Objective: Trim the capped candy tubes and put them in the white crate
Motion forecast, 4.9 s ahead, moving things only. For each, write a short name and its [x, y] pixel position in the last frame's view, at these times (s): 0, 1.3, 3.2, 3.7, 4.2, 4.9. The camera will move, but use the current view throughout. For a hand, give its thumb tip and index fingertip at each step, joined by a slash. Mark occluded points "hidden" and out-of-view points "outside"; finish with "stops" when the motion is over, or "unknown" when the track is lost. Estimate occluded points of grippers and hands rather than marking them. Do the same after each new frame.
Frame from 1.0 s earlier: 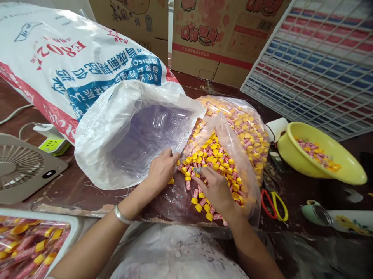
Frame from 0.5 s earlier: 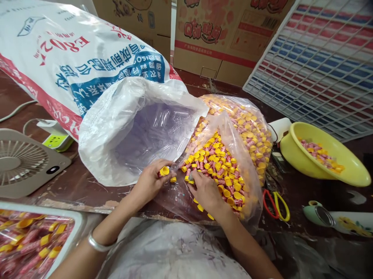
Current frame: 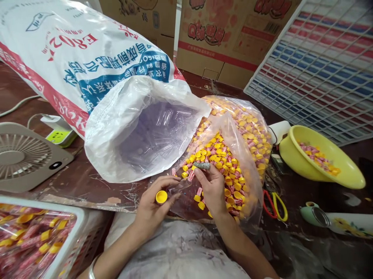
clear candy tube with yellow cap: [161, 198] [163, 205] hidden hidden hidden hidden
clear plastic tube: [178, 188] [178, 191] [167, 218] [168, 217] [143, 216] [169, 196]
yellow cap with pink candy: [199, 191] [180, 181] [170, 215] [174, 215] [187, 187] hidden
left hand: [177, 193]/[179, 185] [185, 191]/[187, 196] [168, 224]/[167, 212] [177, 228]/[169, 214] [154, 217]/[158, 208] [170, 199]/[173, 190]
right hand: [195, 169]/[194, 167] [175, 200]/[181, 184] unknown

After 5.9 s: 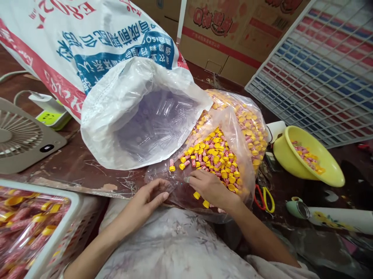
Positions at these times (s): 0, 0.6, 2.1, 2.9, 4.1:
clear plastic tube: [170, 188] [172, 189] [167, 176] [169, 185] [142, 180]
yellow cap with pink candy: hidden [174, 179] [171, 174] [172, 179] [142, 178]
clear plastic tube: hidden hidden [175, 168] [177, 195] [153, 175]
yellow cap with pink candy: hidden hidden [191, 166] [180, 181] [153, 172]
left hand: [171, 191]/[174, 187] [179, 187]/[182, 187] [183, 180]/[182, 175] [188, 189]/[186, 191] [174, 174]/[173, 168]
right hand: [191, 184]/[190, 188] [165, 205]/[174, 178] [194, 167]/[193, 162] [167, 202]/[180, 183] [189, 172]/[190, 169]

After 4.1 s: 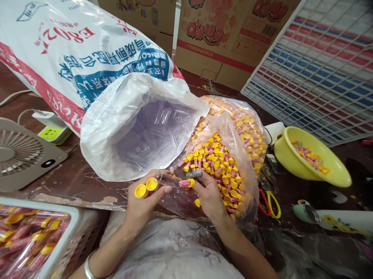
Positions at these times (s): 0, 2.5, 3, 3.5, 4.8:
clear plastic tube: [140, 192] hidden hidden [110, 254] [136, 226]
yellow cap with pink candy: [140, 191] hidden hidden [107, 238] [134, 217]
clear plastic tube: [152, 186] hidden hidden [121, 259] [144, 224]
yellow cap with pink candy: [152, 184] hidden hidden hidden [142, 211]
clear plastic tube: [168, 180] hidden hidden [132, 248] [152, 219]
yellow cap with pink candy: [188, 183] hidden hidden [126, 239] [149, 208]
right hand: [188, 180]/[190, 177] [163, 207]/[166, 211] [164, 205]/[170, 211] [134, 257]/[119, 238] [152, 209]/[147, 209]

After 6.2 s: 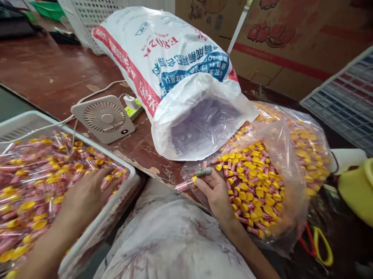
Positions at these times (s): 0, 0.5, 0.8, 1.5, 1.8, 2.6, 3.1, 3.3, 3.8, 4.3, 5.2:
clear plastic tube: [184, 186] [186, 188] [188, 188] [185, 187] [186, 196] [185, 202] [185, 195] [197, 196] [211, 192] [192, 187] [196, 185]
yellow cap with pink candy: [194, 180] [194, 187] [195, 187] [191, 187] [197, 197] [196, 200] [222, 187] [207, 194] hidden hidden hidden
left hand: [120, 181]/[117, 175] [188, 193]/[192, 185] [190, 192]/[196, 184] [184, 193]/[189, 183] [192, 201]/[194, 193] [190, 203]/[192, 198] [187, 198]/[186, 193] [197, 198]/[202, 195] [204, 197]/[209, 186] [196, 191]/[196, 184] [199, 188]/[200, 185]
right hand: [195, 178]/[195, 173] [200, 189]/[196, 185] [199, 190]/[194, 185] [205, 188]/[204, 185] [203, 194]/[201, 188] [200, 197]/[211, 207] [222, 183]/[222, 181] [209, 189]/[204, 188] [308, 192]/[301, 190] outside [212, 182]/[217, 184]

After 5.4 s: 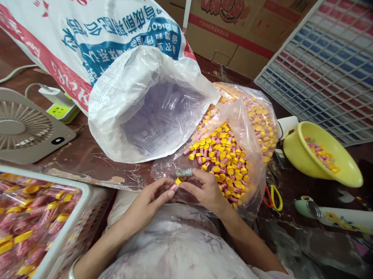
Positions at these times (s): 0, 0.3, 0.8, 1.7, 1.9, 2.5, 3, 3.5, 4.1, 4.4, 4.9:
yellow cap with pink candy: [177, 183] [176, 177] [155, 158] [178, 183] [179, 185] [174, 177] hidden hidden hidden hidden hidden
clear plastic tube: hidden hidden hidden [187, 181] [188, 185] [184, 188] hidden hidden hidden hidden hidden
yellow cap with pink candy: hidden hidden hidden [202, 177] [196, 181] [188, 176] hidden hidden hidden hidden hidden
clear plastic tube: hidden hidden hidden hidden hidden hidden hidden hidden [171, 155] [188, 175] [182, 177]
yellow cap with pink candy: hidden hidden hidden hidden hidden hidden hidden [201, 170] [208, 163] [192, 167] [184, 171]
left hand: [176, 189]/[179, 188] [182, 183]/[181, 186] [146, 159]/[153, 159] [189, 186]/[190, 180] [192, 187]/[192, 182] [192, 180]/[189, 180] unknown
right hand: [179, 184]/[183, 184] [170, 196]/[176, 177] [217, 168]/[219, 168] [208, 173]/[205, 174] [201, 176]/[199, 176] [175, 196]/[185, 180] [208, 175]/[212, 176] [201, 173]/[205, 174] [208, 164]/[210, 159] [192, 173]/[193, 164] [180, 189]/[190, 168]

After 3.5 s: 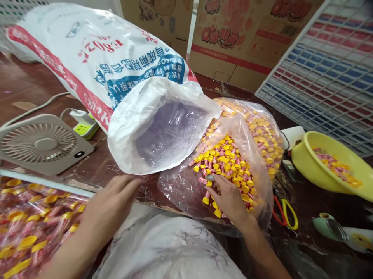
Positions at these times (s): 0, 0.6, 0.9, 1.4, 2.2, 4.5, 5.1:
clear plastic tube: hidden [177, 167] [193, 187] [188, 189] [168, 176] hidden hidden
yellow cap with pink candy: [206, 182] [212, 175] [197, 179] [189, 183] [171, 173] hidden hidden
right hand: [206, 186]/[210, 186] [212, 176]/[213, 171] [197, 185]/[197, 176] [186, 201]/[195, 179] [215, 185]/[213, 188] outside [254, 185]/[255, 195]

